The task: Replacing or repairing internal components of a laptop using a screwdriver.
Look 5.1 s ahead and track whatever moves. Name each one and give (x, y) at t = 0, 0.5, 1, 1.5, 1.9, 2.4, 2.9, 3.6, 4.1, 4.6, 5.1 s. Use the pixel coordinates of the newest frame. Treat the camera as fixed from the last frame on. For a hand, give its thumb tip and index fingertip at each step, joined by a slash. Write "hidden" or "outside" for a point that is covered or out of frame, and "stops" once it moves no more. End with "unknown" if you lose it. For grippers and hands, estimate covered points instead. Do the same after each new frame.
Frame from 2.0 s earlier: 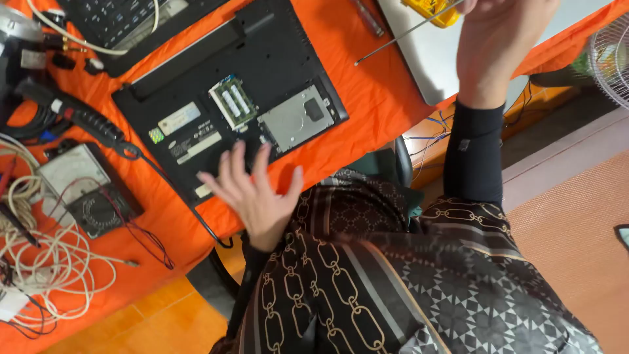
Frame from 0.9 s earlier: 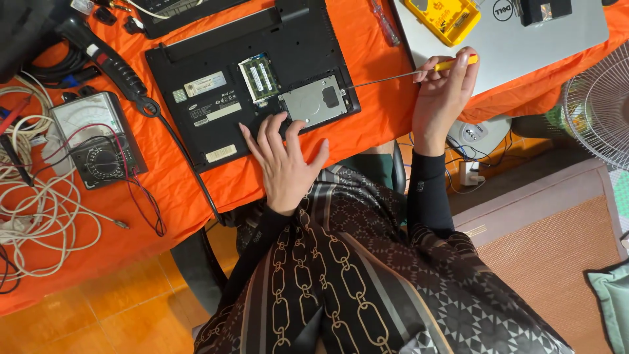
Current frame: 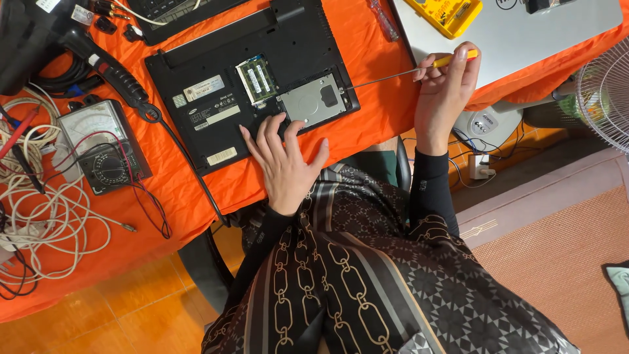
yellow-handled screwdriver: (415, 70) (415, 69) (415, 69) (415, 68) (417, 71) (418, 72) (418, 77) (406, 82) (377, 73) (373, 65) (368, 65)
right hand: (467, 53)/(456, 50) (465, 50)/(454, 50) (465, 50)/(455, 50) (467, 50)/(457, 49) (468, 54)/(459, 53) (468, 57)/(462, 55) (466, 64)/(462, 66) (434, 72)/(442, 66) (373, 68)/(384, 41) (371, 54)/(387, 32) (369, 56)/(379, 28)

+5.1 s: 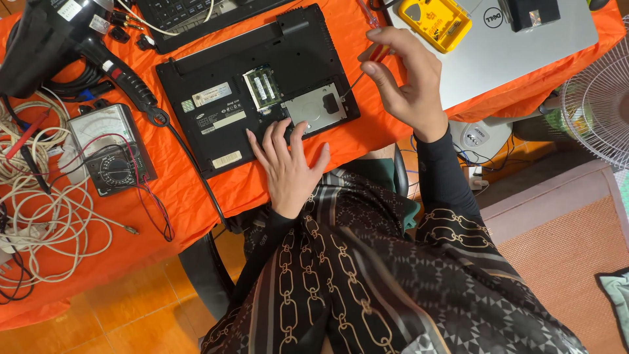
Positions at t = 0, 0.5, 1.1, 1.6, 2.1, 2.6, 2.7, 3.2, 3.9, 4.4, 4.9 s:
right hand: (366, 63)/(376, 37) (373, 59)/(372, 25) (364, 51)/(377, 21) (367, 57)/(377, 30) (389, 49)/(396, 23) (388, 54)/(390, 27) (385, 55)/(392, 31) (383, 55)/(388, 33) (379, 62)/(385, 37) (381, 58)/(385, 35) (375, 60)/(383, 38)

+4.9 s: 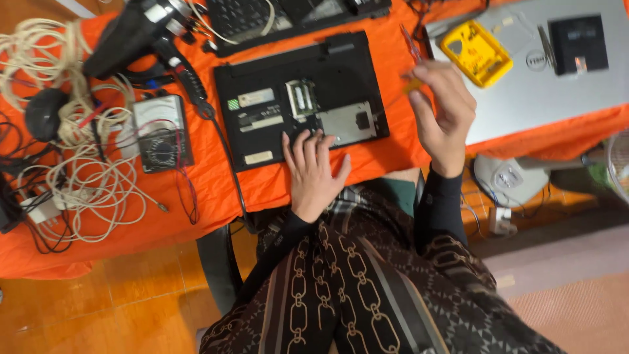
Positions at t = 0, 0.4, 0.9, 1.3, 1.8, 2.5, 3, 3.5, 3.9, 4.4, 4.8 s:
left hand: (345, 156)/(327, 140) (344, 153)/(327, 137) (346, 154)/(329, 137) (344, 155)/(327, 139) (345, 157)/(327, 140) (344, 158)/(328, 141) (345, 157)/(328, 140) (344, 156)/(327, 140) (346, 157)/(328, 140) (408, 342)/outside outside
right hand: (406, 88)/(415, 69) (400, 88)/(409, 74) (400, 85)/(412, 72) (397, 87)/(408, 74) (398, 91)/(409, 75) (408, 90)/(406, 69) (403, 89)/(410, 71) (409, 88)/(415, 68) (406, 89)/(420, 72) (411, 92)/(422, 75) (423, 91)/(435, 76)

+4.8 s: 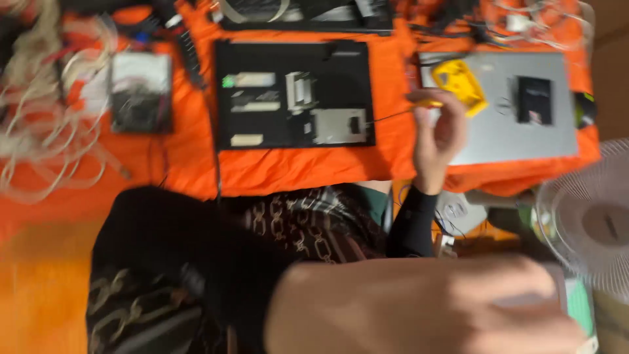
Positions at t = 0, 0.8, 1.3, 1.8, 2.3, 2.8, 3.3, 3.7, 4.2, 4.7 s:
left hand: (509, 353)/(528, 339) (426, 275)/(446, 288) (298, 142)/(290, 121) (258, 130)/(229, 100) (274, 147)/(229, 93) (275, 149)/(231, 92) (274, 152)/(228, 96) stops
right hand: (417, 104)/(432, 92) (409, 107)/(425, 95) (414, 108)/(425, 89) (415, 106)/(427, 86) (411, 99)/(423, 82) (403, 101)/(421, 87) (406, 106)/(422, 90) (406, 108)/(424, 92) (397, 109)/(418, 95) (404, 110)/(424, 96)

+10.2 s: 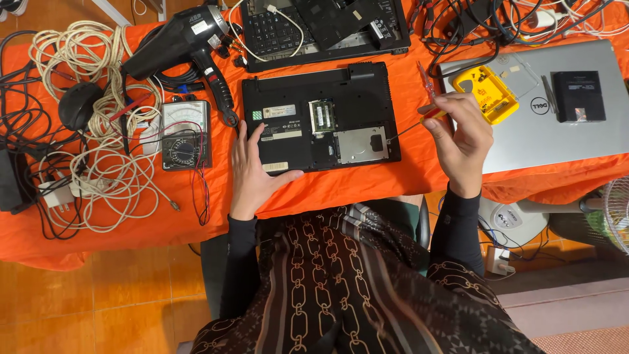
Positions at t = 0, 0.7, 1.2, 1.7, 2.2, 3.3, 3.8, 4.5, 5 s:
right hand: (423, 118)/(436, 99) (423, 115)/(437, 97) (418, 110)/(426, 93) (416, 113)/(425, 96) (415, 118)/(419, 104) (416, 118)/(422, 106) (416, 118)/(422, 103) (412, 118)/(419, 108) (419, 122)/(428, 109)

